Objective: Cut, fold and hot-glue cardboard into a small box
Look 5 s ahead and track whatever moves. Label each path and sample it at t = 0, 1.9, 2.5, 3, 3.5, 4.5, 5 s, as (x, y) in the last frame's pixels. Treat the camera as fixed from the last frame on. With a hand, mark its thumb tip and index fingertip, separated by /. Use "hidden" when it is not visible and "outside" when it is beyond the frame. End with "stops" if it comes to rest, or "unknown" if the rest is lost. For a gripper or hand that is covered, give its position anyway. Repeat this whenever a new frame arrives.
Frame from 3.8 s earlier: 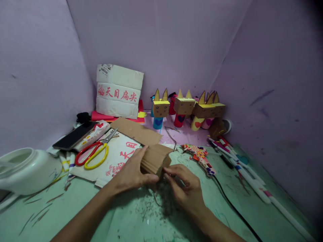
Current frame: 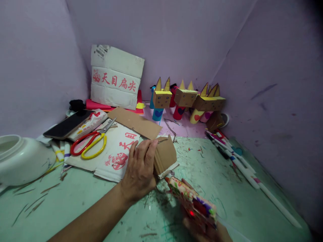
colorful patterned hot glue gun: (193, 201) (197, 195) (199, 193) (201, 192) (203, 191) (194, 198) (190, 200)
left hand: (150, 166)/(157, 141) (155, 165)/(153, 139) (152, 165)/(152, 138) (154, 165)/(152, 138) (154, 165)/(152, 137) (156, 165)/(154, 138) (159, 166)/(155, 138)
right hand: (181, 217)/(180, 182) (184, 209)/(178, 190) unknown

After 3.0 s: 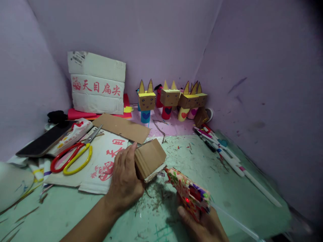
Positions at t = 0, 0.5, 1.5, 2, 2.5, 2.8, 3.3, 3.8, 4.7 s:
colorful patterned hot glue gun: (190, 190) (192, 189) (185, 197) (182, 200) (192, 162) (197, 142) (179, 143) stops
left hand: (144, 170)/(136, 143) (143, 170)/(136, 143) (145, 170)/(138, 143) (148, 170)/(139, 143) (149, 172)/(137, 142) (152, 171)/(136, 142) (155, 176)/(141, 145) (158, 179)/(144, 144) (154, 179)/(145, 144)
right hand: (177, 204)/(173, 184) (180, 201)/(180, 187) (179, 213)/(173, 194) (173, 220)/(171, 194) unknown

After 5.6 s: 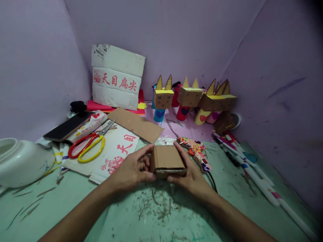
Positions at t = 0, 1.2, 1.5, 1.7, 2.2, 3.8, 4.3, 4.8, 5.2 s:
small folded brown cardboard box: (168, 161) (167, 160) (167, 161) (166, 161) (165, 161) (161, 159) (164, 160) stops
left hand: (157, 179)/(154, 146) (165, 173)/(156, 145) (164, 175)/(155, 144) (164, 176)/(156, 144) (149, 182)/(147, 144) (113, 141)/(111, 125) (46, 116)/(47, 110) (155, 186)/(148, 138) (158, 177)/(161, 147)
right hand: (165, 179)/(172, 141) (164, 179)/(169, 145) (171, 180)/(172, 142) (175, 177)/(175, 142) (172, 174)/(173, 144) (171, 176)/(173, 144) (172, 172)/(174, 145) (175, 171)/(176, 146) (170, 173)/(170, 143)

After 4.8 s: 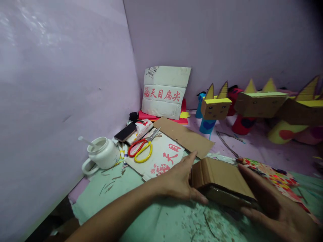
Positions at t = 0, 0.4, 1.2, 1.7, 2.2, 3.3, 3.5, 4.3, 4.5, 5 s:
left hand: (213, 211)/(197, 150) (218, 202)/(217, 164) (221, 202)/(206, 159) (221, 200)/(207, 160) (219, 198)/(204, 158) (217, 196)/(207, 160) (218, 196)/(207, 159) (221, 197)/(209, 157) (218, 197)/(207, 158) (221, 195)/(212, 157)
right hand: (239, 202)/(238, 168) (236, 203)/(230, 162) (244, 208)/(232, 167) (242, 211)/(231, 170) (253, 210)/(238, 169) (258, 216)/(243, 180) (252, 210)/(243, 179) (243, 208)/(235, 178) (243, 209)/(235, 183) (238, 208)/(236, 186)

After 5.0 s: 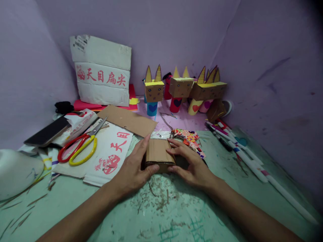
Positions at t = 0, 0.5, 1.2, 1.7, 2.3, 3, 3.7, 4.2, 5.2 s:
left hand: (157, 164)/(151, 136) (160, 167)/(147, 138) (164, 166)/(141, 132) (162, 167)/(144, 135) (159, 169)/(148, 140) (157, 164)/(149, 140) (159, 169)/(149, 139) (159, 167)/(150, 139) (160, 167)/(156, 145)
right hand: (168, 168)/(166, 153) (165, 167)/(168, 150) (164, 170)/(169, 146) (164, 170)/(168, 148) (166, 174)/(164, 149) (178, 164)/(165, 150) (167, 168)/(164, 148) stops

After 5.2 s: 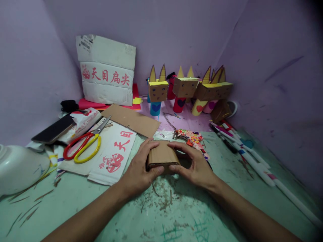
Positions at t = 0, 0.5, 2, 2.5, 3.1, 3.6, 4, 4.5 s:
small folded brown cardboard box: (163, 156) (163, 156) (156, 151) (152, 147) (161, 160) stops
left hand: (164, 167)/(160, 145) (162, 168)/(159, 145) (143, 134)/(155, 129) (137, 130)/(153, 132) (163, 177)/(152, 139) (163, 178)/(153, 141) unknown
right hand: (169, 166)/(167, 146) (169, 167)/(169, 148) (170, 163)/(165, 139) (171, 154)/(165, 137) (170, 180)/(166, 157) (169, 179)/(165, 157) (168, 176)/(165, 157) (170, 174)/(166, 158)

